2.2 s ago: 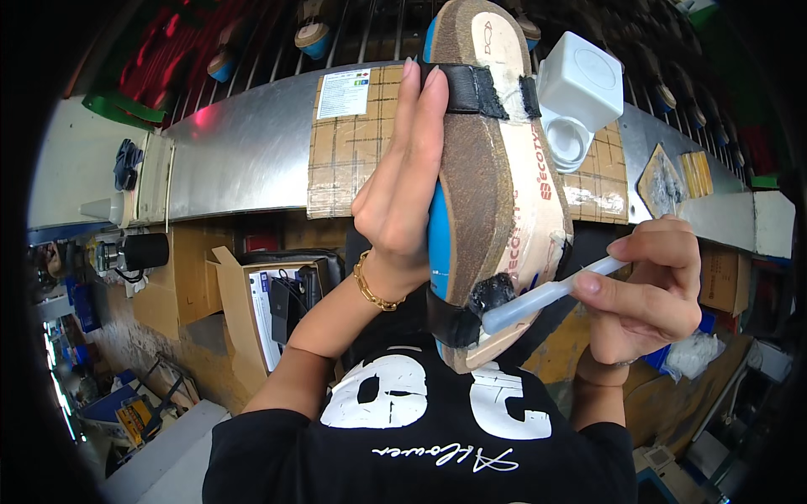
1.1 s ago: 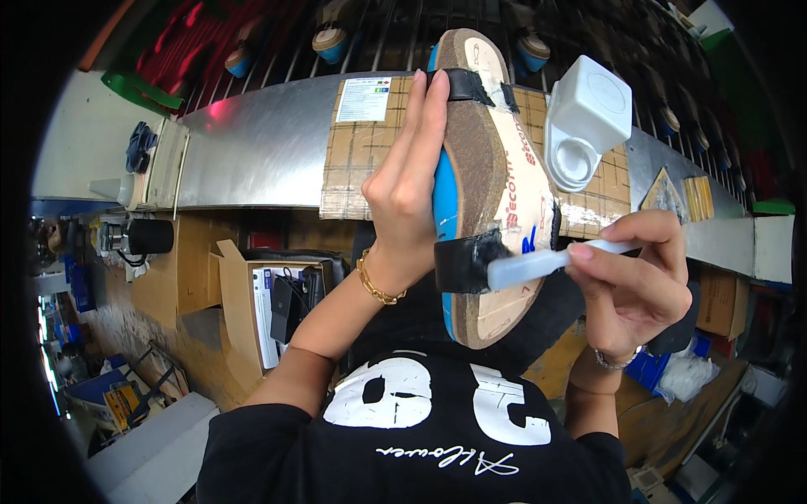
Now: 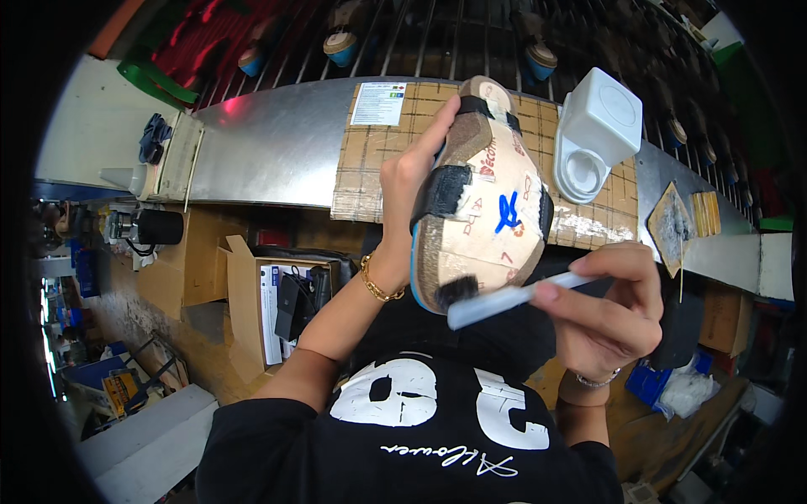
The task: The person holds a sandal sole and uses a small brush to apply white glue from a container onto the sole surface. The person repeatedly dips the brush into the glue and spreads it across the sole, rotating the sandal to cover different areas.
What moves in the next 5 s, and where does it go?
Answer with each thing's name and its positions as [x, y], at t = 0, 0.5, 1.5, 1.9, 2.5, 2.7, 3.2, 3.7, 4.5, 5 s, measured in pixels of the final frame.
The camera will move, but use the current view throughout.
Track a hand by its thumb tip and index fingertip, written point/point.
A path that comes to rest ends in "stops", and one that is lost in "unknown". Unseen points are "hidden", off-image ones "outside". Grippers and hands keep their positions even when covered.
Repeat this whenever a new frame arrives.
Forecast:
small white glue brush: [517, 296] [537, 285] [613, 190] [600, 196] [566, 209] [582, 189] [591, 221] [582, 186] [597, 199] [581, 232]
sandal on blue last, blue mark on sole: [482, 195] [469, 213] [451, 188] [436, 190] [513, 229] [531, 230] [537, 239] [525, 232] [540, 236] [531, 243]
left hand: [470, 167]/[452, 99] [487, 185]/[476, 115] [343, 152]/[455, 120] [376, 122]/[474, 132] [458, 164]/[532, 181] [470, 183]/[540, 218] [473, 188]/[548, 228] [446, 146]/[544, 166] [482, 155]/[558, 186] [473, 132]/[564, 173]
right hand: [534, 306]/[534, 290] [554, 290]/[557, 272] [621, 203]/[625, 195] [611, 200]/[609, 200] [583, 222]/[595, 199] [597, 205]/[610, 182] [600, 234]/[614, 209] [597, 203]/[608, 178] [606, 209]/[623, 189] [593, 234]/[603, 214]

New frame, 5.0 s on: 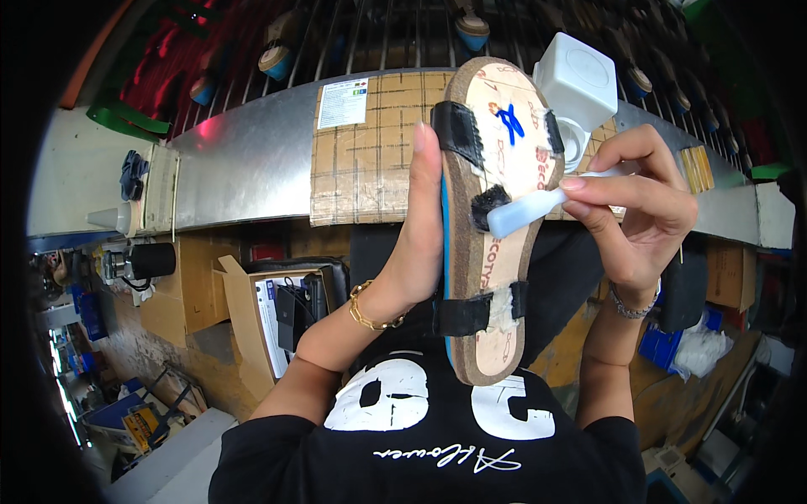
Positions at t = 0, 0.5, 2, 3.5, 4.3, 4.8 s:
small white glue brush: [549, 200] [536, 246] [529, 251] [513, 292] [523, 93] [566, 169]
sandal on blue last, blue mark on sole: [494, 220] [473, 208] [369, 161] [440, 204] [458, 177] [333, 15]
left hand: [406, 114]/[525, 141] [384, 110]/[498, 121] [273, 157]/[295, 99] [385, 93]/[467, 98] [376, 100]/[465, 120] [318, 26]/[358, 23]
right hand: [564, 201]/[567, 177] [558, 245]/[548, 219] [550, 272]/[544, 238] [520, 291]/[520, 278] [542, 123]/[538, 102] [573, 180]/[576, 166]

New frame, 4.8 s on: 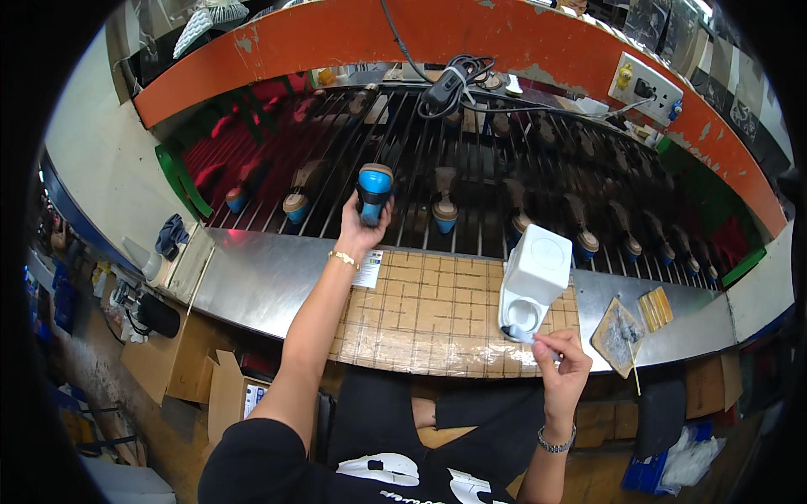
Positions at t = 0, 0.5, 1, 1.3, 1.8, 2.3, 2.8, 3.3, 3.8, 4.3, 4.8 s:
small white glue brush: [527, 338] [541, 345] [559, 347] [546, 323] [539, 324] [557, 312] [524, 341] [539, 346] [533, 381] [519, 360] [528, 366]
sandal on blue last, red 50 on sole: [444, 202] [451, 201] [434, 193] [424, 262] [387, 301] [444, 368] [475, 372] [480, 378] [479, 379] [462, 362] [469, 367]
left hand: [357, 186]/[387, 193] [453, 187]/[448, 188] [402, 168]/[413, 170] [378, 230]/[418, 242] [394, 330]/[378, 246] [444, 362]/[414, 312] [469, 363]/[446, 314] [461, 381]/[453, 327] [464, 379]/[454, 327] [455, 356]/[427, 304] [445, 367]/[430, 310]
right hand: [532, 346]/[535, 335] [542, 353]/[538, 344] [561, 357]/[565, 344] [557, 334]/[560, 323] [551, 331]/[554, 326] [568, 323]/[571, 310] [538, 352]/[542, 335] [546, 349]/[550, 336] [547, 376]/[546, 360] [529, 371]/[536, 348] [532, 371]/[543, 357]

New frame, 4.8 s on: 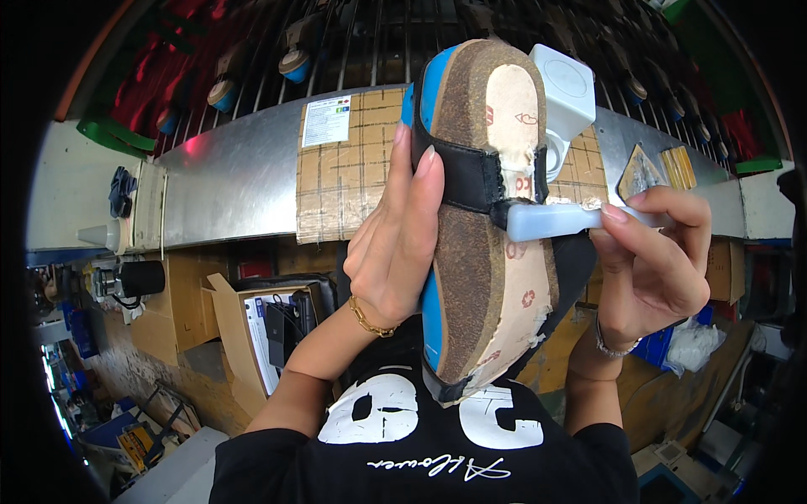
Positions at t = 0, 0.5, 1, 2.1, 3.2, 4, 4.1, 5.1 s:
small white glue brush: [574, 219] [568, 235] [529, 310] [519, 245] [529, 259] [483, 336] [485, 338] [523, 302]
sandal on blue last, red 50 on sole: [485, 224] [483, 227] [461, 208] [447, 194] [450, 195] [441, 205] [439, 206] [423, 237]
left hand: [448, 223]/[413, 148] [463, 208]/[421, 138] [434, 173]/[365, 116] [428, 151]/[362, 93] [436, 148]/[373, 80] [420, 165]/[389, 103] [423, 168]/[393, 106] [452, 189]/[439, 131]
right hand: [576, 226]/[600, 207] [579, 249]/[591, 217] [544, 315]/[554, 301] [540, 249]/[542, 221] [539, 253]/[544, 224] [510, 319]/[501, 306] [511, 325]/[502, 315] [531, 281]/[536, 264]

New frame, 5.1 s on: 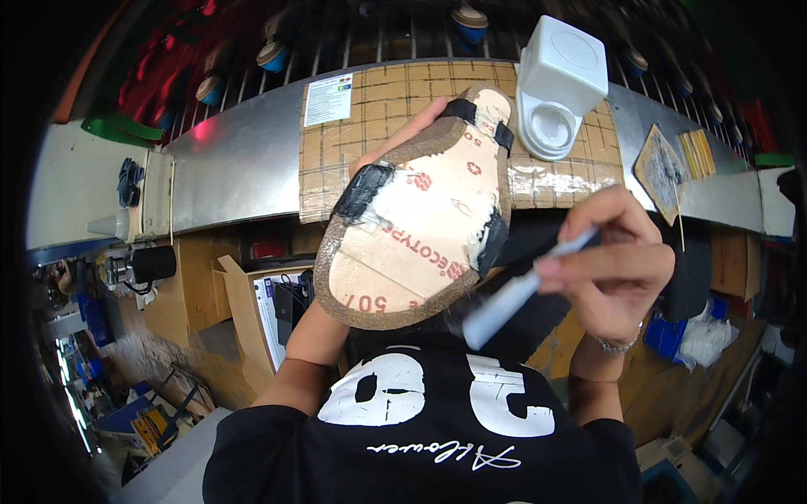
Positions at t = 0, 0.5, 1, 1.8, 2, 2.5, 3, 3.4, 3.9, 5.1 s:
small white glue brush: [523, 287] [581, 137] [591, 142] [568, 169] [574, 186] [592, 166] [585, 217] [558, 155] [537, 162] [534, 262]
sandal on blue last, red 50 on sole: [422, 214] [399, 178] [410, 184] [505, 207] [504, 212] [511, 218] [515, 224] [481, 212] [476, 199] [465, 202]
left hand: [452, 163]/[440, 103] [272, 133]/[397, 87] [326, 128]/[423, 118] [416, 185]/[506, 194] [420, 190]/[515, 200] [426, 193]/[518, 214] [426, 196]/[532, 185] [357, 124]/[495, 121] [372, 131]/[498, 132] [348, 111]/[496, 121]
right hand: [534, 264]/[538, 246] [599, 147]/[601, 139] [597, 145]/[593, 146] [589, 179]/[598, 149] [591, 195]/[599, 164] [606, 191]/[612, 155] [597, 226]/[607, 186] [573, 177]/[576, 146] [563, 174]/[572, 150] [552, 276]/[552, 228]

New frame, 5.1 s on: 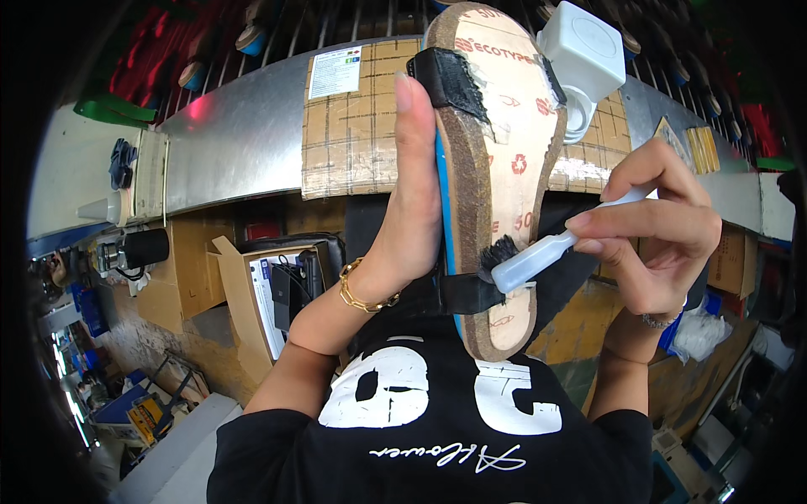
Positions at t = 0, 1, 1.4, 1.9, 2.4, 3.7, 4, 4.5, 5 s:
small white glue brush: [561, 242] [529, 158] [552, 206] [543, 218] [520, 275] [533, 69] [579, 120] [588, 160] [608, 158]
sandal on blue last, red 50 on sole: [494, 176] [450, 156] [394, 128] [394, 128] [442, 153] [444, 165] [353, 74] [324, 4] outside
left hand: [379, 71]/[521, 98] [339, 68]/[456, 61] [267, 118]/[334, 48] [267, 101]/[352, 42] [356, 52]/[462, 61] [378, 68]/[466, 88] [319, 48]/[362, 44] outside outside
right hand: [579, 257]/[581, 208] [557, 154]/[553, 132] [559, 220]/[568, 195] [558, 246]/[556, 221] [535, 261]/[533, 249] [546, 103]/[541, 84] [578, 134]/[582, 119] [592, 168]/[590, 158] [611, 170]/[612, 154]

